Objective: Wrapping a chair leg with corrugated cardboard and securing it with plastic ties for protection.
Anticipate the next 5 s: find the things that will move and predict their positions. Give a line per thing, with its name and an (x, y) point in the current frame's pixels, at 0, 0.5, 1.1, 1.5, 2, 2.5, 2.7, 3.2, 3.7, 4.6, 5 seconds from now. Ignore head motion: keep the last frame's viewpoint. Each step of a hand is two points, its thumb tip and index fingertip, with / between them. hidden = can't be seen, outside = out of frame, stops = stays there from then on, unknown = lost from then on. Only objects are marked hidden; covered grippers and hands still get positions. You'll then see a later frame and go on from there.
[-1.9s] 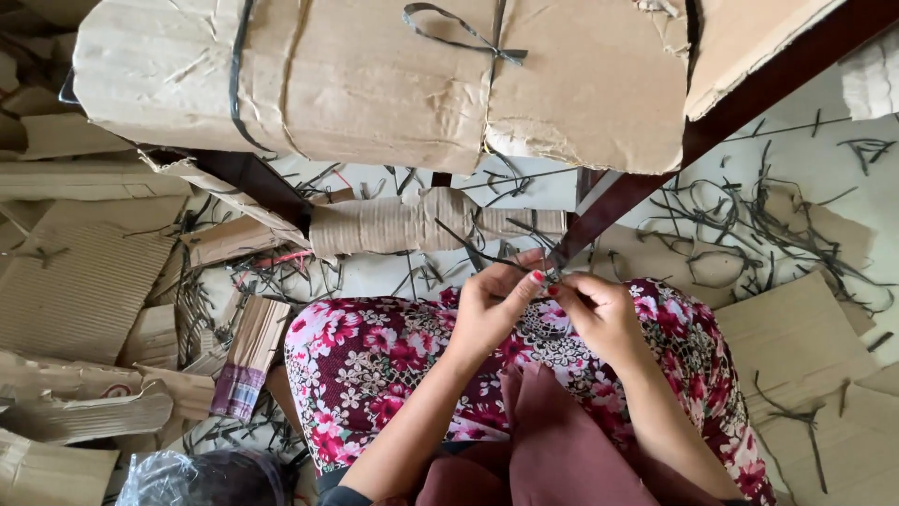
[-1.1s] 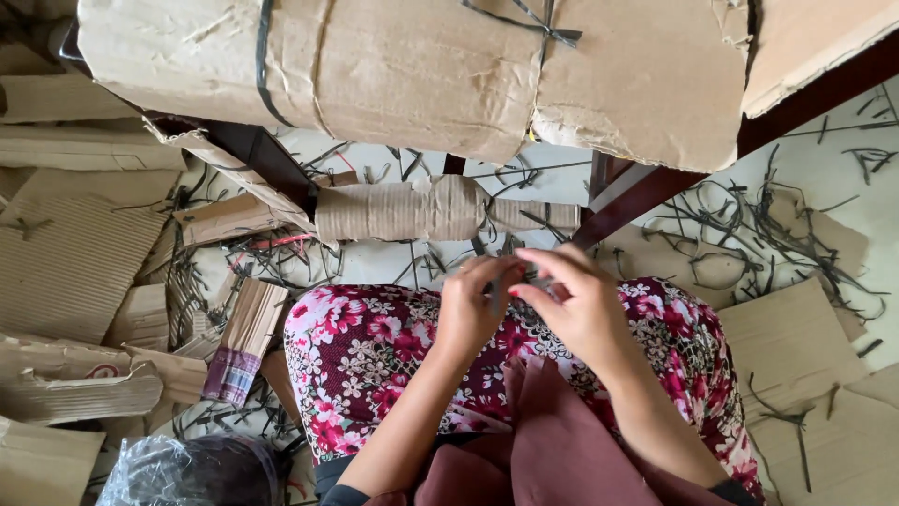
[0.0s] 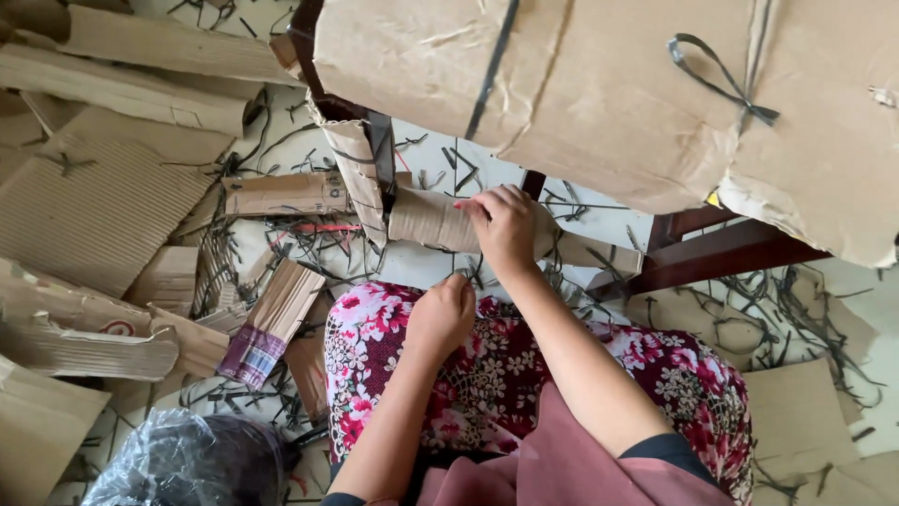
black plastic tie: (473, 264) (479, 269) (482, 271) (475, 251) (434, 251) (447, 252) (454, 238) (414, 205) (443, 178) (446, 343) (487, 308)
left hand: (467, 289)/(465, 294) (470, 283)/(475, 278) (489, 259)/(488, 254) (467, 254)/(472, 255) (424, 251)/(426, 255) (419, 245)/(431, 248) (422, 244)/(432, 247) (415, 243)/(423, 244) (456, 256)/(441, 229) (443, 246)/(445, 251) (437, 256)/(444, 251)
right hand: (462, 200)/(472, 201) (460, 243)/(483, 205) (471, 264)/(483, 196) (484, 236)/(483, 210) (437, 220)/(430, 196) (483, 240)/(471, 236) (473, 216)/(473, 219) (429, 192)/(422, 192) (425, 192)/(417, 193) (411, 333)/(389, 329) (478, 262)/(462, 251)

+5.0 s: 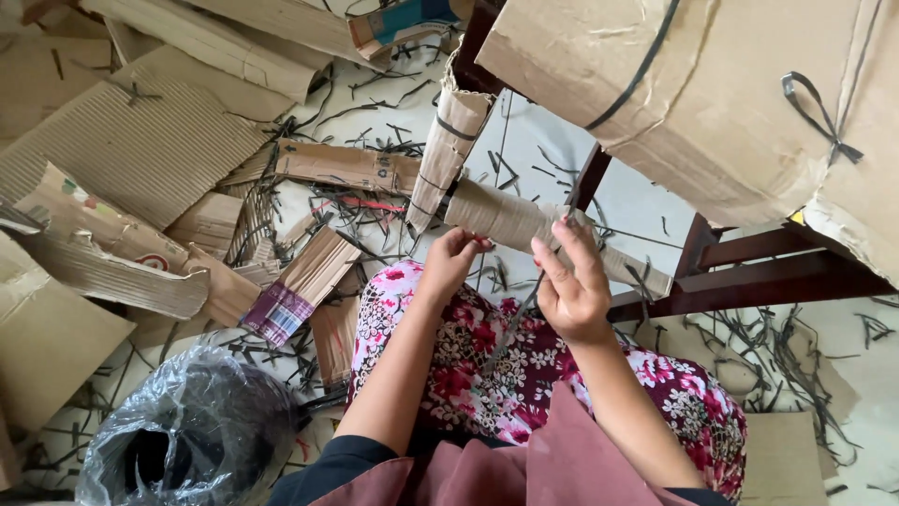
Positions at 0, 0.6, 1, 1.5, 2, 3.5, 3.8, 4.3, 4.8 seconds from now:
black plastic tie: (528, 301) (512, 238) (490, 216) (482, 208) (479, 220) (490, 223) (468, 228) (474, 223) (478, 230)
left hand: (479, 246)/(485, 242) (459, 227)/(476, 236) (483, 248)/(475, 235) (478, 240)/(471, 234) (473, 241)/(444, 226) (481, 234)/(452, 212) (478, 236)/(451, 195) (475, 237)/(442, 201) (471, 228)/(467, 236)
right hand: (542, 253)/(532, 239) (502, 242)/(479, 232) (499, 255)/(488, 261) (470, 215)/(481, 187) (481, 188)/(484, 193) (488, 247)/(479, 249) (480, 237)/(478, 245) (477, 212)/(483, 214) (488, 221)/(484, 232)

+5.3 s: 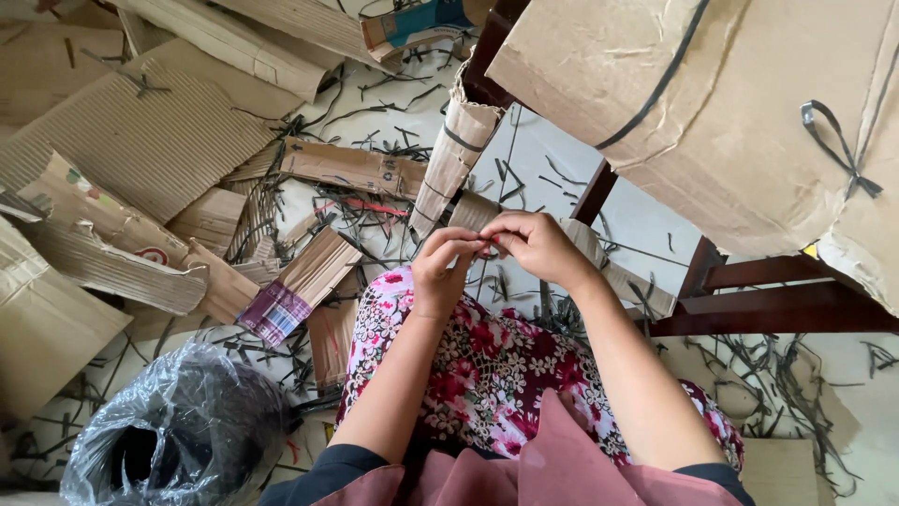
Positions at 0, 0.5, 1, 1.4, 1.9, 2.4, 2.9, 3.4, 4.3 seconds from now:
black plastic tie: (486, 242) (492, 225) (489, 220) (493, 208) (509, 198) (497, 198) (494, 193) (487, 212) (489, 208)
left hand: (477, 242)/(481, 247) (484, 251)/(480, 257) (488, 267)/(495, 270) (496, 226)/(501, 228) (492, 208)/(492, 203) (495, 210)/(491, 205) (497, 224)/(486, 189) (480, 223)/(459, 207) (492, 219)/(486, 215)
right hand: (496, 233)/(484, 241) (506, 194)/(498, 192) (488, 202)/(484, 189) (492, 200)/(488, 191) (523, 194)/(524, 194) (506, 203)/(512, 167) (500, 199)/(498, 192) (497, 206)/(491, 212) (496, 214)/(489, 217)

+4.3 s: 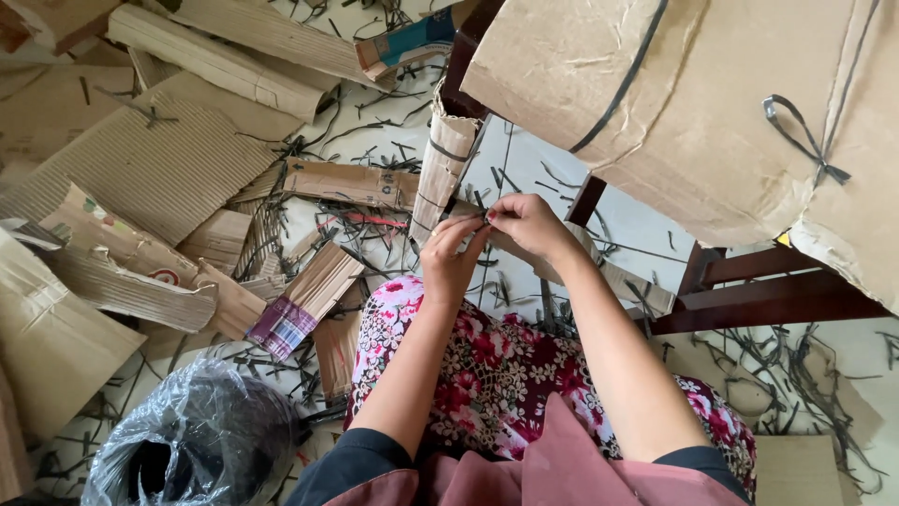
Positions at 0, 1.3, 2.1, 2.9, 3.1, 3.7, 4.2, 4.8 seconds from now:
black plastic tie: (485, 215) (499, 213) (499, 213) (499, 213) (499, 213) (513, 219) (502, 221) (503, 230)
black-handled scissors: hidden hidden (552, 318) (598, 346) (567, 350) (567, 342) (530, 287) (524, 278)
left hand: (487, 226)/(480, 223) (503, 276)/(461, 234) (537, 398)/(526, 385) (559, 392)/(528, 369) (529, 323)/(527, 317) (506, 217)/(504, 211) (481, 227)/(482, 226) (478, 233)/(481, 244)
right hand: (493, 220)/(487, 224) (538, 254)/(533, 251) (548, 351)/(557, 355) (631, 369)/(581, 379) (586, 409)/(586, 384) (630, 391)/(543, 381) (588, 316)/(510, 327) (558, 290)/(518, 314)

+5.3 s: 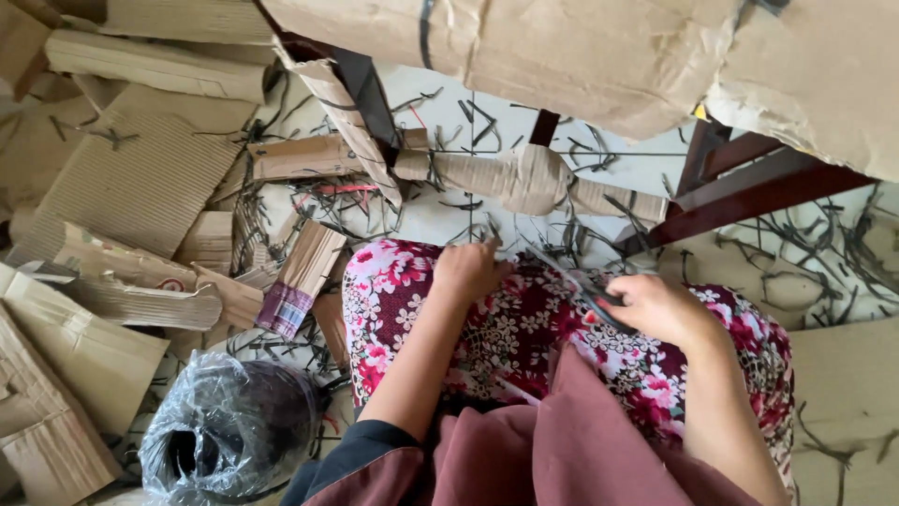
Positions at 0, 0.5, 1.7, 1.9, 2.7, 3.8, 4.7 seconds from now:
black-handled scissors: (583, 291) (634, 287) (585, 241) stops
black plastic tie: hidden hidden (566, 279) (568, 281) (549, 277) (609, 233) (549, 260)
left hand: (507, 266)/(499, 252) (531, 273)/(545, 236) (556, 289)/(550, 277) (544, 283)/(542, 268) (511, 284)/(513, 275) (519, 231)/(523, 220) (549, 256)/(547, 260)
right hand: (602, 311)/(612, 313) (645, 314)/(656, 322) (580, 286)/(573, 271) (599, 281)/(590, 284) (586, 292)/(597, 302) (604, 231)/(588, 233) (551, 265)/(547, 289)

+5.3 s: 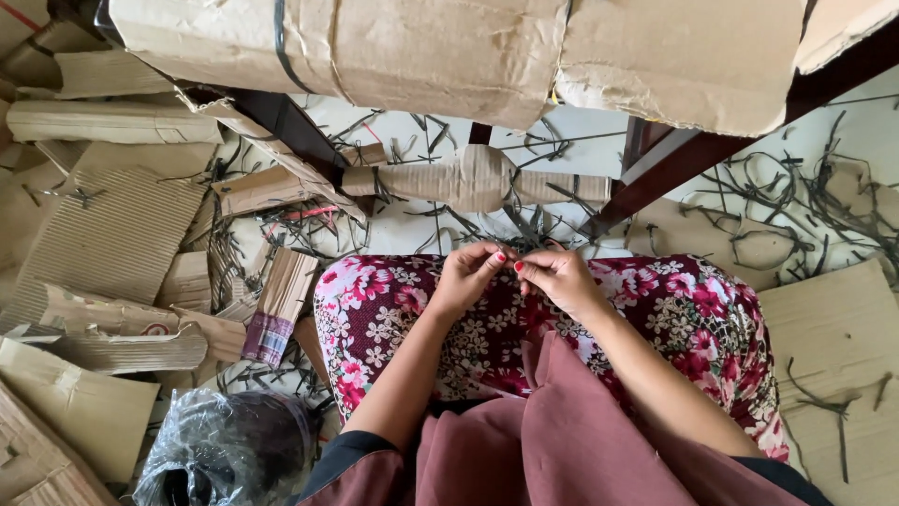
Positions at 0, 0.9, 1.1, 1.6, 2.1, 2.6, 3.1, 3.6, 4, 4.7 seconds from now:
left hand: (508, 253)/(511, 256) (512, 260)/(510, 260) (512, 257)/(512, 258) (507, 253)/(511, 256) (509, 251)/(509, 258) (517, 269)/(519, 268) (520, 272)/(525, 278) (521, 271)/(524, 283) (518, 274)/(518, 282) (463, 229)/(473, 232)
right hand: (519, 261)/(513, 265) (525, 258)/(519, 275) (524, 263)/(515, 271) (520, 260)/(517, 255) (522, 260)/(517, 258) (516, 258)/(519, 252) (527, 264)/(522, 265) (524, 264)/(523, 269) (523, 269)/(529, 264) (564, 237)/(563, 234)

